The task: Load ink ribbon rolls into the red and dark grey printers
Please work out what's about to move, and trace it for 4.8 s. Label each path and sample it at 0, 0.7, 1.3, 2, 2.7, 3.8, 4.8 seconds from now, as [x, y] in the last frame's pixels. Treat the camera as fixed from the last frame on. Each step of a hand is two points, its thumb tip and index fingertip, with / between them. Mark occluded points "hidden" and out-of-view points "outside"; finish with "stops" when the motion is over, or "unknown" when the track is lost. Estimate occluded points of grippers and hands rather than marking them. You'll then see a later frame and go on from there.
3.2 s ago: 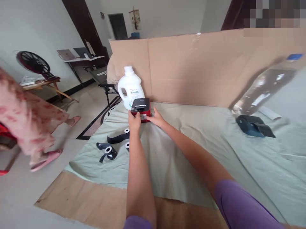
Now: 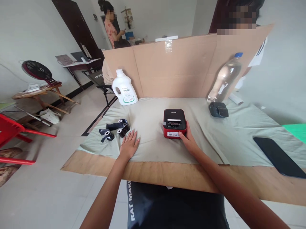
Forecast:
thin black ink ribbon roll: hidden hidden hidden [174, 116] [174, 116] [176, 118] [137, 125]
left hand: [138, 140]/[136, 133] [159, 125]/[157, 116] [166, 124]/[168, 112] [166, 124]/[165, 112] [170, 119]/[170, 115] [176, 121]/[177, 119] [125, 132]/[117, 130]
right hand: [180, 132]/[188, 120] [186, 122]/[190, 113] [184, 123]/[184, 112] [183, 124]/[181, 114] [183, 123]/[181, 115] stops

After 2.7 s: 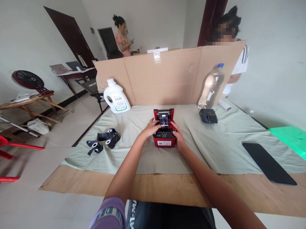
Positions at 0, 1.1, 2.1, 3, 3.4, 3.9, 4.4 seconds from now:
thick black ink ribbon roll: [111, 142] [111, 142] [111, 141] [163, 126] stops
thin black ink ribbon roll: [164, 123] [166, 125] [127, 134] stops
left hand: [160, 126]/[161, 122] [166, 129]/[168, 127] [114, 142]/[106, 141] [168, 124]/[170, 121] [166, 127]/[169, 124] stops
right hand: [173, 131]/[171, 122] [174, 128]/[171, 123] [174, 128]/[171, 123] [174, 129]/[170, 124] [178, 137]/[176, 140] unknown

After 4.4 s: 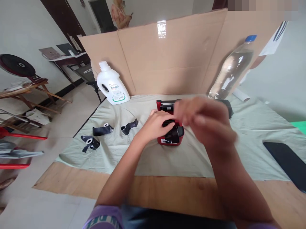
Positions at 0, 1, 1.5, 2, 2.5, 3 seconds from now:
red and black printer: [171, 130] [169, 126] [170, 126] [168, 127] [138, 104] [115, 105]
left hand: [171, 124]/[177, 120] [163, 139]/[166, 129] [156, 132]/[161, 123] [169, 142]/[156, 119] [142, 119]/[137, 105] [118, 114]/[117, 107]
right hand: [192, 107]/[188, 110] [179, 121]/[179, 110] [179, 122]/[179, 109] [182, 129]/[180, 118] [143, 117]/[147, 97] [119, 112]/[121, 101]

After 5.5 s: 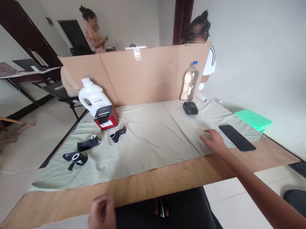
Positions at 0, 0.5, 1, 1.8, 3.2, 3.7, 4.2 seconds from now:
dark grey printer: [190, 108] [189, 108] [178, 115] [155, 129] [155, 130] [155, 131] [155, 128]
left hand: [111, 198]/[110, 201] [185, 171]/[185, 160] [184, 170]/[185, 160] [146, 133]/[149, 127] [146, 133]/[150, 132] [150, 130]/[149, 129] [147, 129]/[149, 129]
right hand: [202, 136]/[204, 133] [185, 113]/[199, 106] unknown

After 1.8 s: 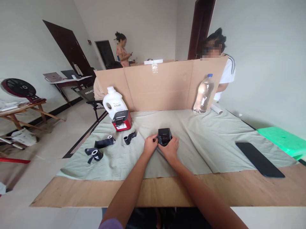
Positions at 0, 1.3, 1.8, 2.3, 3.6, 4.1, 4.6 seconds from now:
black ink ribbon roll: hidden hidden hidden [164, 134] [115, 142] [110, 150] [110, 150]
right hand: [159, 142]/[170, 136] [172, 132]/[169, 132] [173, 134]/[170, 132] [171, 128]/[167, 127] [115, 143]/[115, 142] [120, 141]/[116, 137] [133, 132]/[133, 132]

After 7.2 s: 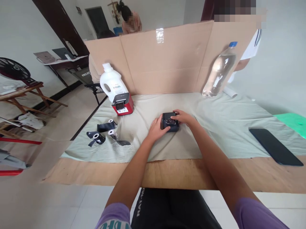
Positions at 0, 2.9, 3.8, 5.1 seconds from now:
red and black printer: [123, 104] [149, 107] [173, 122] [172, 124]
dark grey printer: [170, 122] [210, 103] stops
left hand: [169, 128]/[163, 115] [138, 110]/[139, 105] [163, 126]/[162, 119] [162, 124]/[158, 115]
right hand: [170, 118]/[171, 113] [150, 119]/[158, 100] [174, 136]/[186, 118] [175, 135]/[183, 118]

